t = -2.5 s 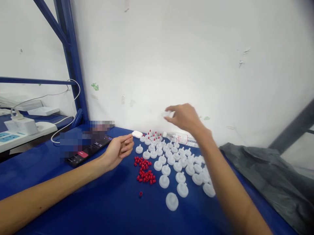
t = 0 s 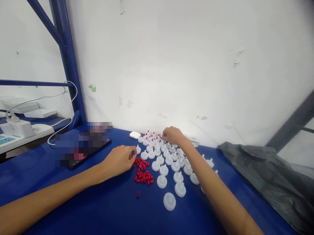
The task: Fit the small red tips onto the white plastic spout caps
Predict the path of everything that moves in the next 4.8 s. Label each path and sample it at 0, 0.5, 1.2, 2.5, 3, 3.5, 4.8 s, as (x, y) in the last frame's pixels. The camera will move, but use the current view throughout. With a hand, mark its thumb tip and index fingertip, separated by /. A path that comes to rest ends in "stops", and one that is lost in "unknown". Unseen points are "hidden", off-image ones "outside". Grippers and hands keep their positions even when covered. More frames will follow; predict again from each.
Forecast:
white plastic spout cap: hidden hidden (161, 130) (138, 135) (138, 137) (163, 120) hidden
left hand: (134, 155)/(134, 158) (135, 155)/(135, 159) (134, 148)/(134, 155) unknown
right hand: (162, 139)/(163, 135) (157, 138)/(158, 134) (156, 132)/(158, 128) (134, 147)/(134, 135) (134, 144)/(135, 133) (160, 123)/(158, 119) (154, 139)/(155, 137)

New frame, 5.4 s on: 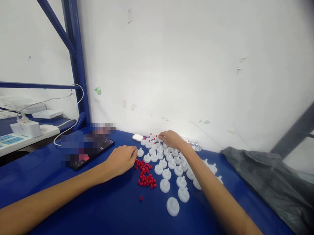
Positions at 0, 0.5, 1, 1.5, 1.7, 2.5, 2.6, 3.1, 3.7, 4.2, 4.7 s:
white plastic spout cap: hidden (150, 142) (145, 144) (172, 125) (167, 130) hidden hidden hidden hidden hidden hidden
white plastic spout cap: hidden hidden hidden hidden hidden hidden hidden hidden (147, 141) (146, 142) (158, 135)
left hand: (138, 153)/(133, 158) (142, 144)/(140, 146) (143, 143)/(136, 153) (139, 141)/(133, 151) (141, 150)/(139, 155) (133, 156)/(136, 157) (133, 156)/(137, 156) (137, 148)/(138, 151) (144, 147)/(142, 143) (143, 150)/(144, 155) (140, 139)/(131, 150)
right hand: (157, 140)/(159, 137) (148, 146)/(144, 131) (142, 155)/(135, 138) (168, 126)/(166, 126) (163, 129)/(163, 130) (159, 140)/(160, 135) (159, 139)/(160, 135) (152, 144)/(153, 142) (143, 148)/(144, 142) (141, 153)/(141, 146) (157, 139)/(155, 138)

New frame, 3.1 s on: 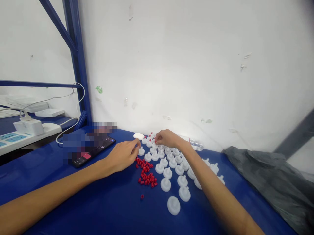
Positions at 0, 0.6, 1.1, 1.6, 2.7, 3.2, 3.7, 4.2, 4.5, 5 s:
white plastic spout cap: hidden (148, 140) (147, 141) (159, 134) hidden hidden hidden hidden hidden hidden
white plastic spout cap: hidden hidden hidden hidden hidden hidden (156, 131) (146, 141) (146, 144) (165, 131)
left hand: (138, 147)/(139, 150) (145, 146)/(143, 142) (144, 149)/(145, 154) (141, 138)/(132, 149) (136, 154)/(135, 152) (136, 156)/(136, 156) (138, 144)/(140, 140) (142, 143)/(140, 148) (142, 145)/(140, 152) (140, 144)/(135, 152)
right hand: (153, 142)/(154, 141) (144, 147)/(144, 141) (142, 151)/(142, 145) (158, 138)/(156, 137) (155, 143)/(154, 144) (152, 140)/(154, 140) (153, 134)/(150, 132) (144, 150)/(137, 137) (143, 154)/(137, 142) (161, 131)/(161, 129)

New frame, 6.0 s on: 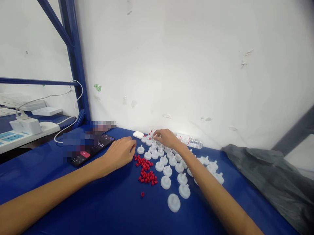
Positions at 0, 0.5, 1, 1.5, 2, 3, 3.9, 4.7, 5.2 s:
white plastic spout cap: hidden hidden (156, 132) (141, 136) (156, 131) hidden hidden hidden hidden
white plastic spout cap: hidden hidden hidden hidden hidden hidden (156, 122) (143, 136) (158, 120)
left hand: (132, 147)/(133, 151) (138, 153)/(133, 155) (136, 143)/(136, 145) (135, 137)/(136, 137) (136, 134)/(129, 145) (136, 153)/(133, 153) (135, 142)/(136, 145) unknown
right hand: (154, 137)/(155, 136) (155, 141)/(156, 136) (153, 133)/(151, 129) (136, 144)/(134, 133) (154, 128)/(151, 126) (154, 134)/(155, 131) (149, 126)/(149, 125) (144, 147)/(137, 137) (155, 121)/(152, 120)

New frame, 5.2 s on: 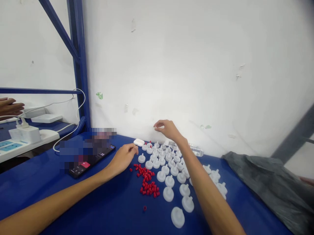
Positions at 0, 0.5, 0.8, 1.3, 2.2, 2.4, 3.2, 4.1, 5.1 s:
white plastic spout cap: hidden hidden hidden hidden hidden hidden (153, 135) (153, 142) hidden
left hand: (142, 150)/(139, 152) (140, 155)/(137, 155) (139, 157)/(136, 156) (140, 158)/(136, 158) (139, 158)/(136, 158) (139, 158)/(136, 157) (138, 146)/(138, 148) (145, 147)/(140, 157) (140, 160)/(137, 158)
right hand: (157, 129)/(154, 128) (151, 140)/(151, 136) (152, 140)/(153, 136) (151, 140)/(152, 136) (151, 141)/(152, 137) (150, 142)/(151, 139) (147, 139)/(147, 136) (155, 155)/(150, 147) (146, 151)/(148, 150)

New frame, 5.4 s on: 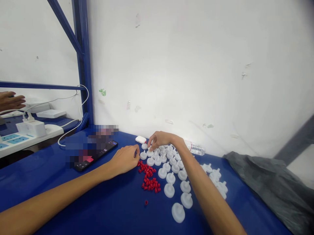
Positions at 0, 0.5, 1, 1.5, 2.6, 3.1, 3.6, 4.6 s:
white plastic spout cap: hidden hidden hidden (155, 137) (146, 141) (159, 134) hidden hidden
left hand: (141, 157)/(138, 154) (141, 156)/(137, 153) (141, 155)/(137, 153) (139, 146)/(138, 147) unknown
right hand: (151, 152)/(149, 149) (152, 148)/(150, 144) (149, 149)/(151, 149) (150, 141)/(150, 138) (147, 148)/(145, 140) (155, 138)/(156, 137) (150, 145)/(150, 143) (141, 148)/(138, 141)

